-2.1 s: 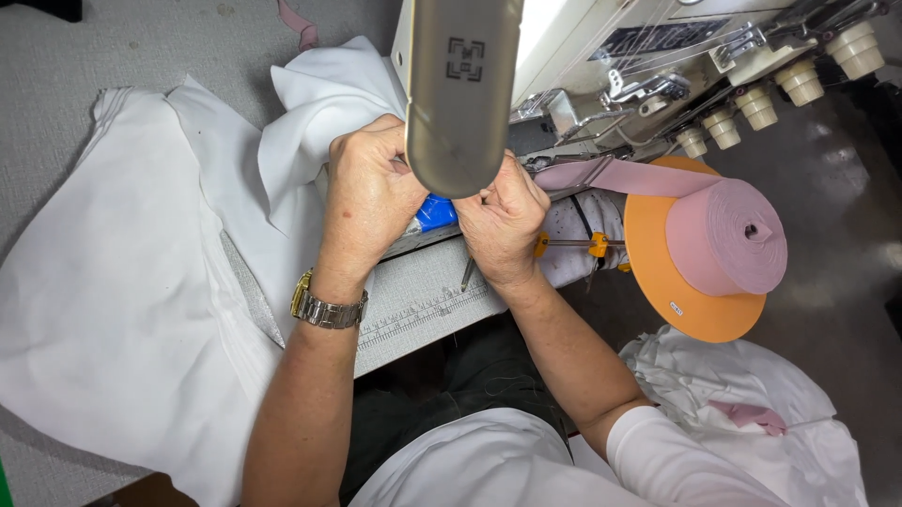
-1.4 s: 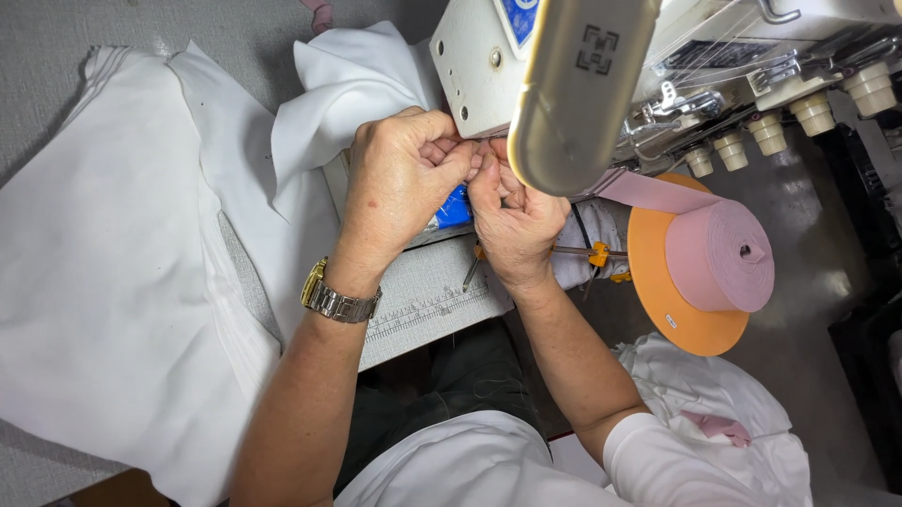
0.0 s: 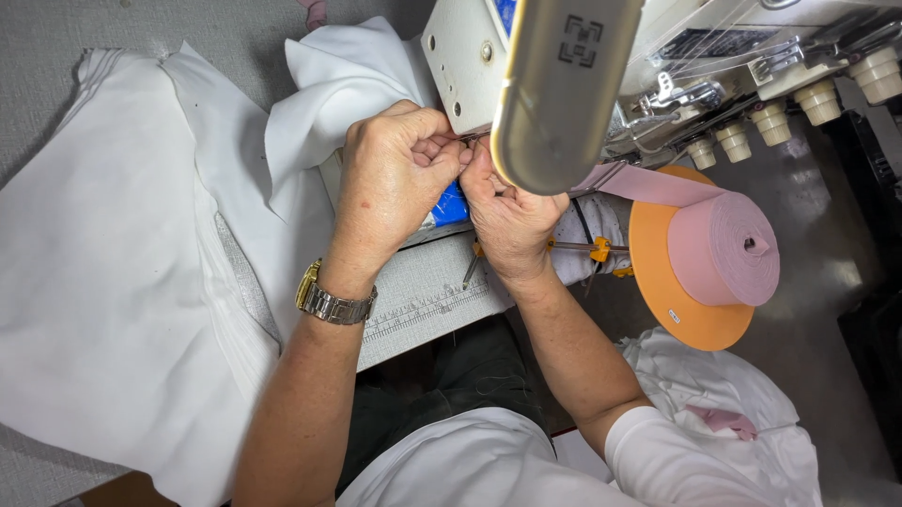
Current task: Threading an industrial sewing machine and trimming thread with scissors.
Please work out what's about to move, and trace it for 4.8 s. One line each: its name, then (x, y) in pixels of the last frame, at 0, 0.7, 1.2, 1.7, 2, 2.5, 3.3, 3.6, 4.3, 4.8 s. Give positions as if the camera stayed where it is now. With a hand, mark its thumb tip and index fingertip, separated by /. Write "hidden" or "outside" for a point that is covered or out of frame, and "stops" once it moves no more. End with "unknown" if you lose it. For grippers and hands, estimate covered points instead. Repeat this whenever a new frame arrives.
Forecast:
thin white sewing thread: hidden hidden hidden hidden hidden hidden (476, 145) (506, 152) (499, 153) (465, 143)
left hand: (453, 150)/(461, 139) (460, 145)/(460, 139) (451, 149)/(462, 143) (457, 146)/(460, 145) (451, 147)/(460, 145) (455, 147)/(459, 143) (466, 151)/(463, 147) (486, 154)/(475, 163) (487, 157)/(472, 153) (467, 153)/(451, 151)
right hand: (486, 151)/(488, 149) (482, 149)/(484, 137) (484, 152)/(488, 143) (482, 160)/(490, 148) (482, 152)/(489, 148) (485, 157)/(489, 161) (518, 172)/(515, 137) (525, 183)/(542, 123) (515, 158)/(524, 132) (471, 144)/(472, 122)

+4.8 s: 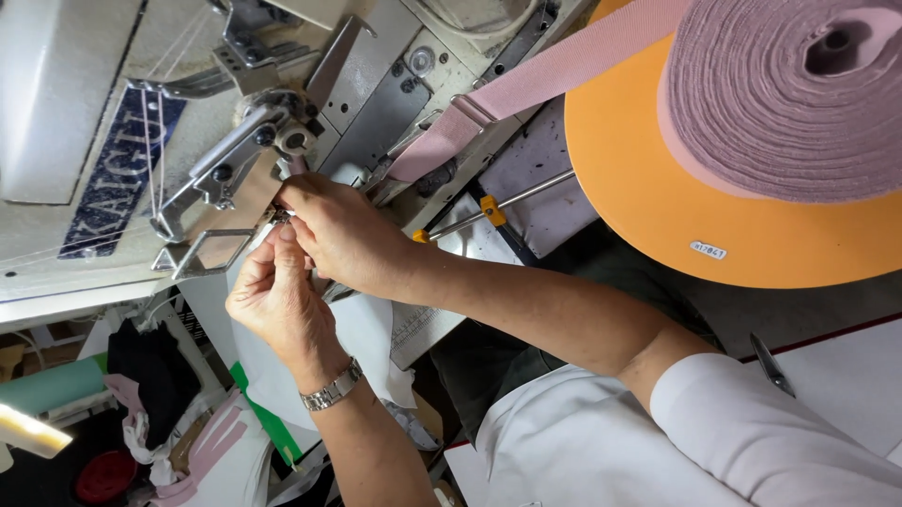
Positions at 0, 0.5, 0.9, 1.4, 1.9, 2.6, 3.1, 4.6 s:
metal scissors with green-marked handle: (771, 366) (771, 366) (771, 366) (771, 366) (771, 366) hidden hidden (801, 379)
thin white sewing thread: (285, 221) (290, 223) (288, 220) (291, 223) (283, 235) (365, 263) (372, 284) (479, 318)
left hand: (286, 232)/(285, 231) (290, 229)/(285, 228) (287, 227)/(284, 228) (290, 228)/(285, 226) (281, 237)/(277, 237) (273, 269)/(252, 251) (289, 239)/(273, 241) (471, 318)/(473, 321)
right hand: (290, 217)/(273, 204) (309, 214)/(277, 199) (294, 219)/(275, 209) (303, 213)/(267, 191) (313, 209)/(307, 207) (447, 275)/(439, 266) (446, 318)/(439, 331) (795, 414)/(802, 387)

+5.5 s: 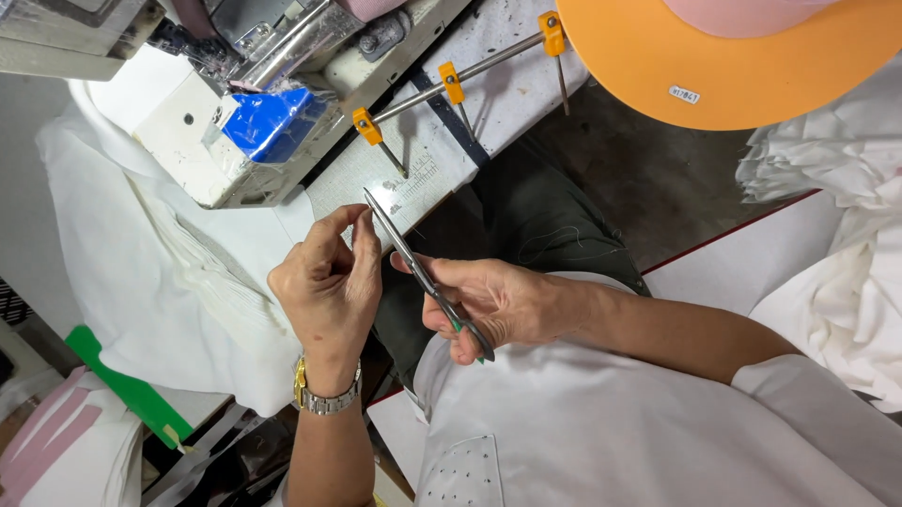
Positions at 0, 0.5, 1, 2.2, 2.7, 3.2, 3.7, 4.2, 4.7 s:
metal scissors with green-marked handle: (430, 282) (574, 233) (674, 289) (664, 325) (664, 325) hidden hidden hidden hidden
long metal tweezers: hidden hidden hidden hidden (554, 241) (267, 206) (202, 218) (168, 224) (163, 224)
thin white sewing thread: (371, 210) (384, 207) (392, 228) (239, 231) (249, 184) (191, 128) (106, 135) (41, 152) (46, 157)
left hand: (363, 219)/(368, 212) (373, 219)/(378, 212) (381, 228)/(381, 226) (236, 237)/(238, 228) (234, 193)/(249, 179) (187, 130)/(184, 106) (111, 139)/(97, 110) (100, 143)/(82, 118) (107, 148)/(91, 123)
right hand: (455, 345)/(393, 277) (589, 298)/(568, 216) (686, 322)/(686, 294) (672, 174)/(681, 184) (532, 244)/(522, 239) (198, 212)/(180, 171) (140, 217)/(96, 179) (114, 225)/(62, 199) (112, 224)/(57, 203)

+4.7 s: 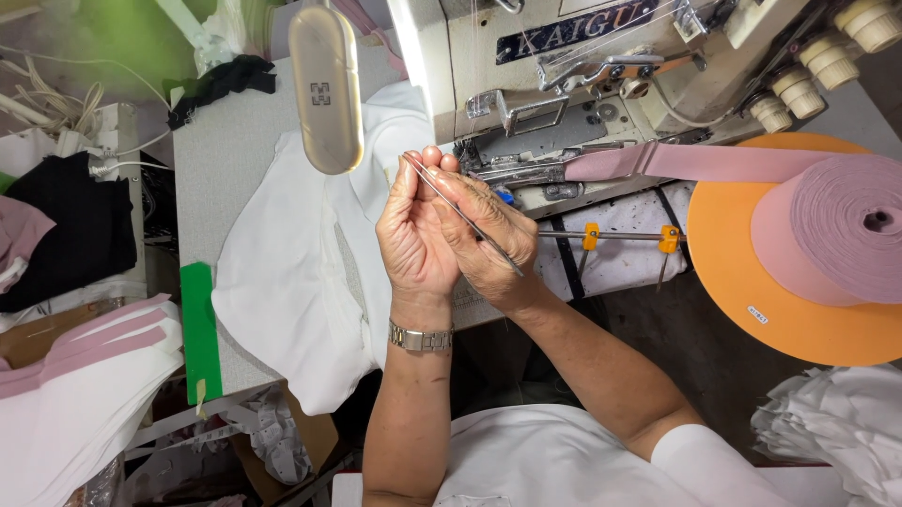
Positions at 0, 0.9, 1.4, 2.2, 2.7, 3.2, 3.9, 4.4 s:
long metal tweezers: (467, 217) (541, 215) (522, 218) stops
thin white sewing thread: (409, 156) (494, 161) (468, 171) stops
left hand: (409, 165)/(417, 150) (395, 159)/(395, 146) (453, 167)/(458, 160) stops
right hand: (436, 204)/(437, 181) (514, 192)/(514, 178) (493, 188)/(493, 174) stops

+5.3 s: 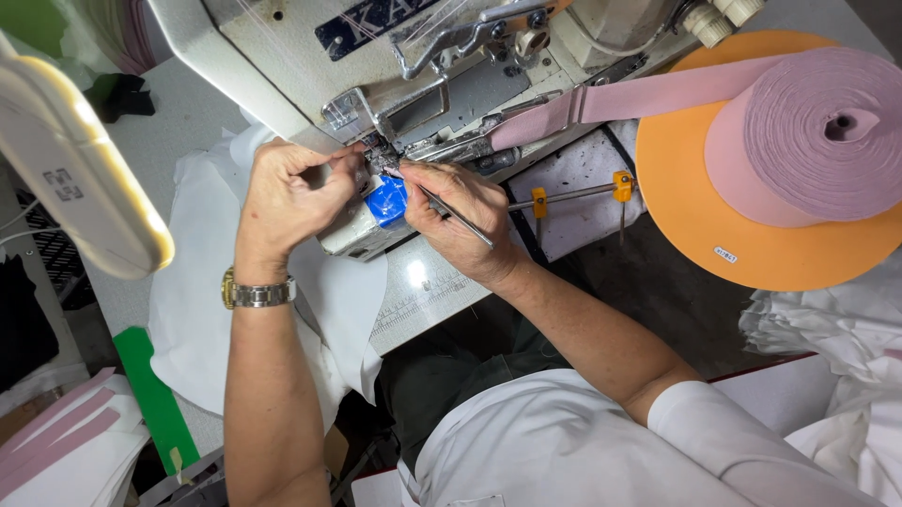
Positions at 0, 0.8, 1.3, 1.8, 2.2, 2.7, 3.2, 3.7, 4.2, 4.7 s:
long metal tweezers: (448, 210) (457, 209) (461, 200) (468, 196) (514, 206) (437, 249) (656, 314) (720, 393) (717, 397) (724, 395)
crumpled white fabric piece: (251, 144) (251, 144) (251, 144) (251, 144) (251, 144) (251, 144) (194, 137) (202, 157) (289, 137) (274, 116)
left hand: (349, 169)/(363, 157) (348, 164)/(349, 156) (335, 160)/(328, 154) (246, 130)/(253, 111) (118, 100)/(117, 77) (98, 131)/(109, 100) (206, 139)/(223, 128) (294, 98)/(307, 110) (260, 68)/(286, 53) (311, 67)/(299, 65)
right hand: (407, 179)/(403, 170) (419, 160)/(413, 152) (427, 154)/(421, 142) (432, 155)/(424, 142) (482, 181)/(449, 191) (410, 233)/(402, 219) (640, 323)/(650, 303) (722, 403)/(725, 392) (716, 410)/(721, 402) (705, 406)/(723, 388)

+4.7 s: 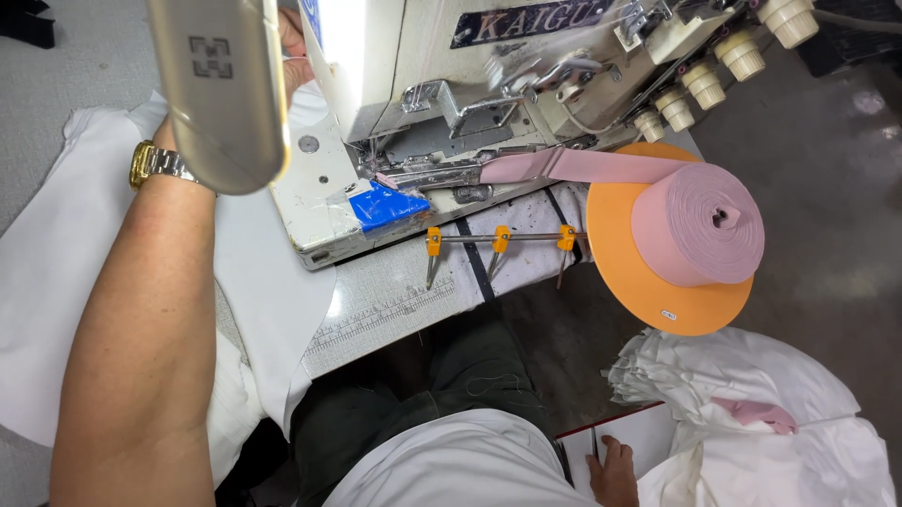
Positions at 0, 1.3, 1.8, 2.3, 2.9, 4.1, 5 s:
metal scissors with green-marked handle: (564, 462) (605, 425) (599, 493) (599, 493) (599, 493) hidden hidden
long metal tweezers: (595, 446) (595, 446) (595, 446) (612, 403) (643, 324) (595, 295) (561, 269)
right hand: (587, 454)/(601, 438) (589, 437)/(595, 435) (590, 464)/(597, 458) (613, 403)/(624, 405) (654, 336)/(651, 324) (594, 302)/(603, 296) (558, 278)/(564, 255)

